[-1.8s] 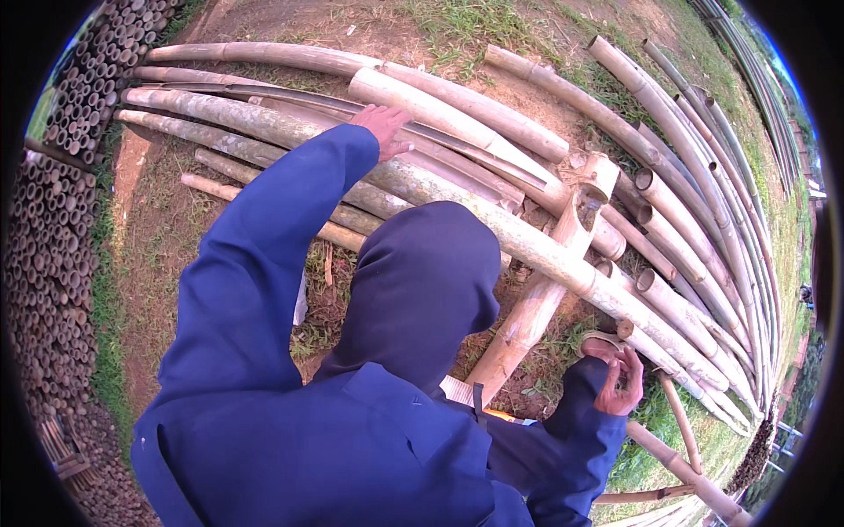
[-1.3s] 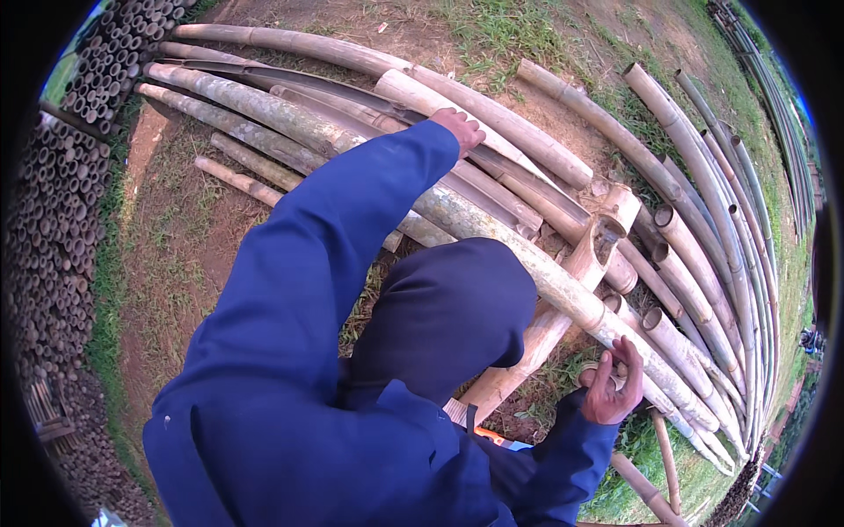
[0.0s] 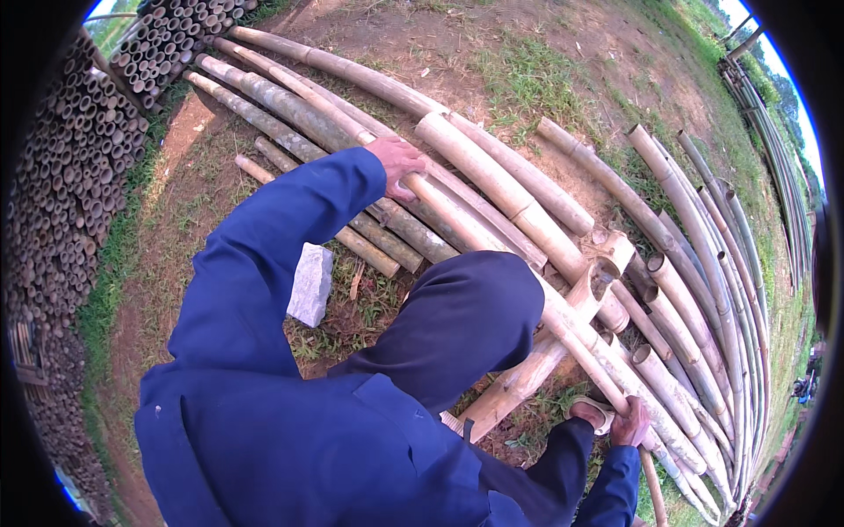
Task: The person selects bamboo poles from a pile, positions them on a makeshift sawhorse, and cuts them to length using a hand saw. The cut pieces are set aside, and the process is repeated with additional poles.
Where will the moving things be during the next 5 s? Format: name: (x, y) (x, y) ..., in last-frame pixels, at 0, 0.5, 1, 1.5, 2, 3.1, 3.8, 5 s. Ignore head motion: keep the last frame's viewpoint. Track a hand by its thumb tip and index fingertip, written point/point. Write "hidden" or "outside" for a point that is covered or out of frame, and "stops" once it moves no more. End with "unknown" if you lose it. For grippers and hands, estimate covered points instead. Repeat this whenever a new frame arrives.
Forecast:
thin split bamboo strip: (429, 194) (435, 188) (396, 170) (405, 173) (501, 239) (391, 178) (448, 229) (444, 226)
left hand: (408, 201)/(417, 170) (508, 251)/(505, 237) (452, 234)/(444, 200) (465, 233)/(460, 202) (455, 229)/(465, 201) (359, 198)/(388, 163) (423, 239)/(439, 215) (454, 180)/(472, 156)
right hand: (621, 408)/(626, 403) (571, 334)/(598, 301) (593, 381)/(610, 369) (604, 369)/(617, 350) (586, 356)/(599, 340) (500, 292)/(508, 266) (486, 304)/(525, 261) (453, 245)/(459, 239)

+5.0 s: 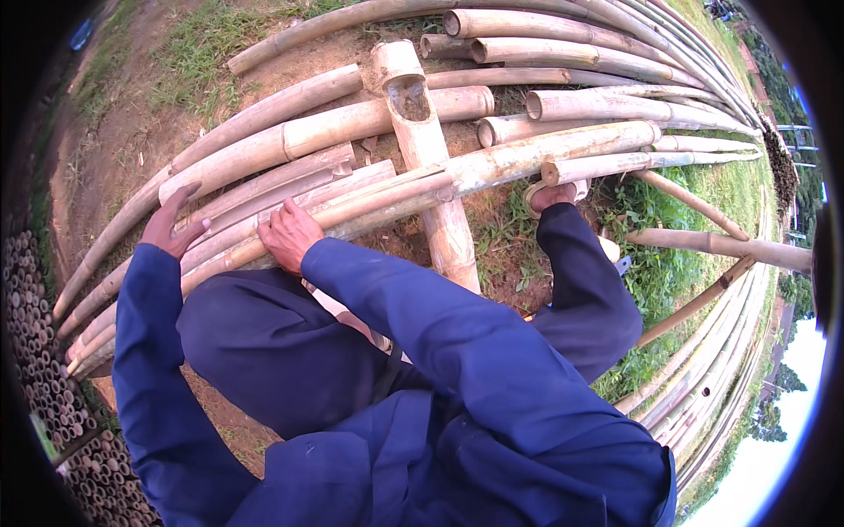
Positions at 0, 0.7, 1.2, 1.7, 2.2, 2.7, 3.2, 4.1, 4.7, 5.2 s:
thin split bamboo strip: (244, 252) (245, 242) (243, 232) (253, 229) (203, 292) (267, 230) (243, 242) (214, 245) (265, 220) (273, 212)
orange-handled hand saw: (620, 266) (620, 266) (620, 266) (620, 266) (620, 266) (620, 266) (620, 266) (570, 308) (612, 346) (627, 264)
left hand: (205, 221)/(197, 183) (378, 222)/(361, 177) (374, 216)/(358, 165) (381, 217)/(364, 167) (396, 221)/(379, 190) (387, 216)/(370, 180) (376, 216)/(361, 168) (359, 210)/(347, 159) (383, 214)/(365, 164) (387, 212)/(370, 171)
right hand: (274, 242)/(275, 230) (556, 302)/(578, 266) (543, 323)/(553, 318) (541, 322)/(551, 315) (552, 302)/(561, 293) (550, 311)/(559, 301) (530, 316)/(541, 307) (482, 331)/(493, 323) (579, 364)/(586, 366) (613, 373)/(615, 355)

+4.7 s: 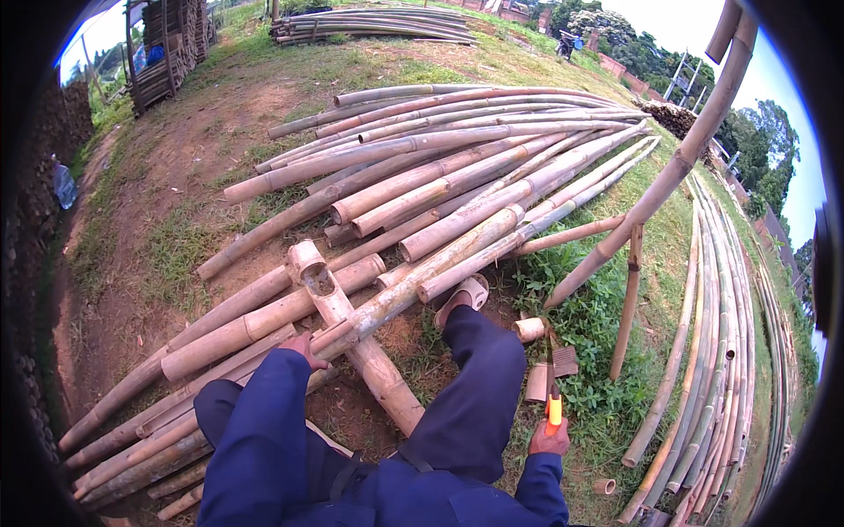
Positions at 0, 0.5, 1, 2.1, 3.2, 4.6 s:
thin split bamboo strip: (244, 383) (248, 377) (240, 390) (236, 392) (235, 401) (243, 365)
orange-handled hand saw: (553, 389) (455, 314) (370, 343) (351, 324) (384, 375) (351, 328)
right hand: (545, 423)/(553, 421) (500, 390)/(497, 378) (412, 396)/(415, 389) (392, 385)/(397, 387) (431, 435)/(429, 425) (397, 391)/(400, 390)

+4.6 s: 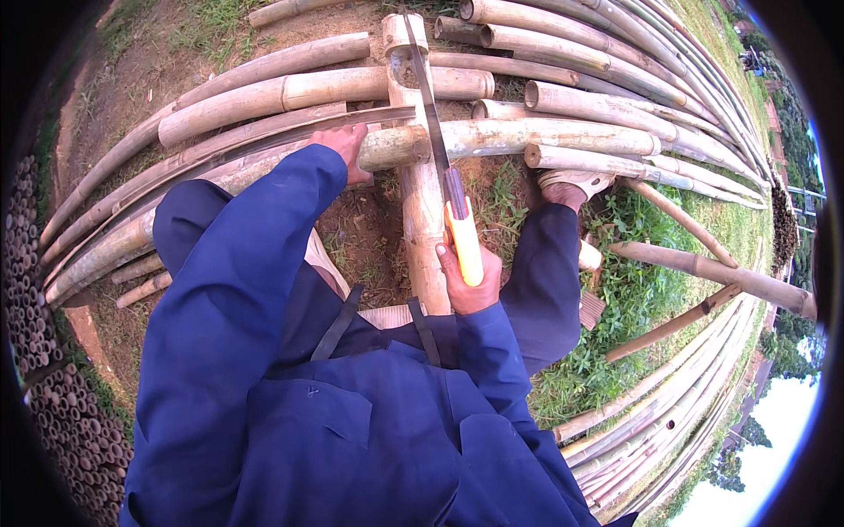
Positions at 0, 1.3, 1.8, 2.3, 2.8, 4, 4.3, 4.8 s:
thick mottled bamboo pole: (380, 149) (382, 146) (383, 145) (385, 143) (381, 144) (378, 146) (382, 148) (415, 143)
orange-handled hand saw: (444, 165) (454, 210) (450, 176) (449, 178) (440, 192) (460, 261) (447, 168) (489, 179)
left hand: (364, 175)/(358, 134) (364, 173)/(356, 134) (365, 172)/(360, 129) (366, 172)/(360, 131) (360, 170)/(354, 129) (361, 176)/(351, 136) (366, 175)/(360, 132) (398, 176)/(391, 137)
right hand: (441, 257)/(445, 256) (452, 297)/(456, 298) (449, 276)/(452, 280) (443, 270)/(446, 274) (434, 267)/(438, 265) (454, 329)/(457, 320) (448, 250)/(452, 242) (487, 261)/(491, 254)

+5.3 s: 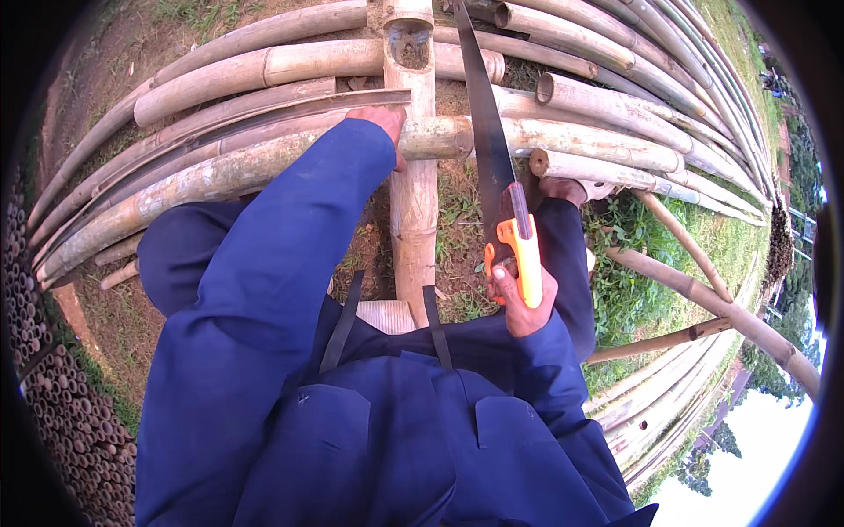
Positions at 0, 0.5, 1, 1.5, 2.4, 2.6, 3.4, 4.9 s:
thick mottled bamboo pole: (415, 138) (406, 129) stops
orange-handled hand saw: (501, 184) (485, 190) (487, 202) (486, 230) (486, 213) (490, 265) (488, 285) (497, 241)
left hand: (396, 166)/(388, 124) (389, 158)/(380, 109) (386, 160)/(382, 113) (388, 154)/(381, 108) (389, 170)/(384, 120) (389, 160)/(382, 111) stops
right hand: (492, 271)/(498, 275) (469, 282)/(475, 268) (473, 288)/(479, 280) (475, 312)/(481, 299) (474, 300)/(480, 291) (480, 341)/(489, 321) (475, 354)/(487, 329) (489, 323)/(497, 306)

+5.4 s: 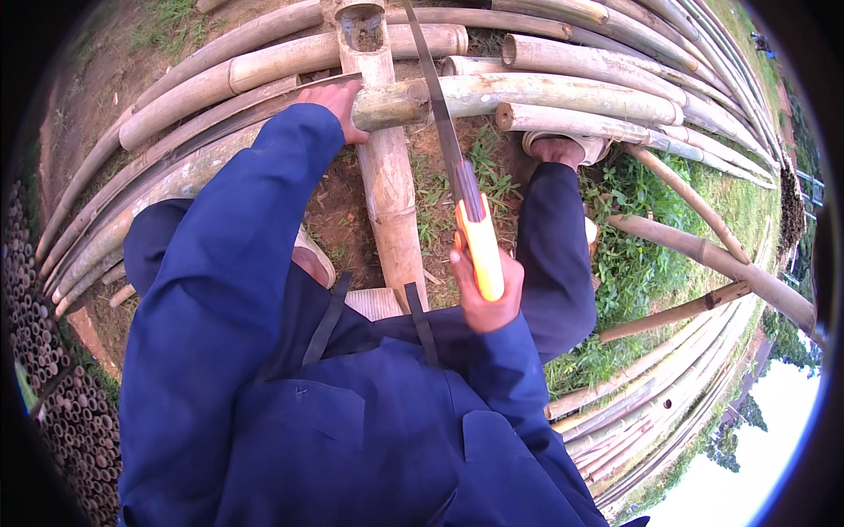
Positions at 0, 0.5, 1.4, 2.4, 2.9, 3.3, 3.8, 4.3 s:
orange-handled hand saw: (456, 165) (455, 147) (473, 253) (468, 225) (465, 220) (447, 139) (447, 150) (450, 154)
left hand: (362, 136)/(351, 88) (364, 139)/(355, 91) (368, 96)/(331, 101) (367, 85)/(330, 93) stops
right hand: (455, 266)/(460, 253) (452, 250)/(461, 247) (468, 343)/(476, 319) (465, 311)/(470, 291) (462, 305)/(469, 279) (450, 245)/(457, 242) (448, 245)/(455, 243) (449, 254)/(456, 250)

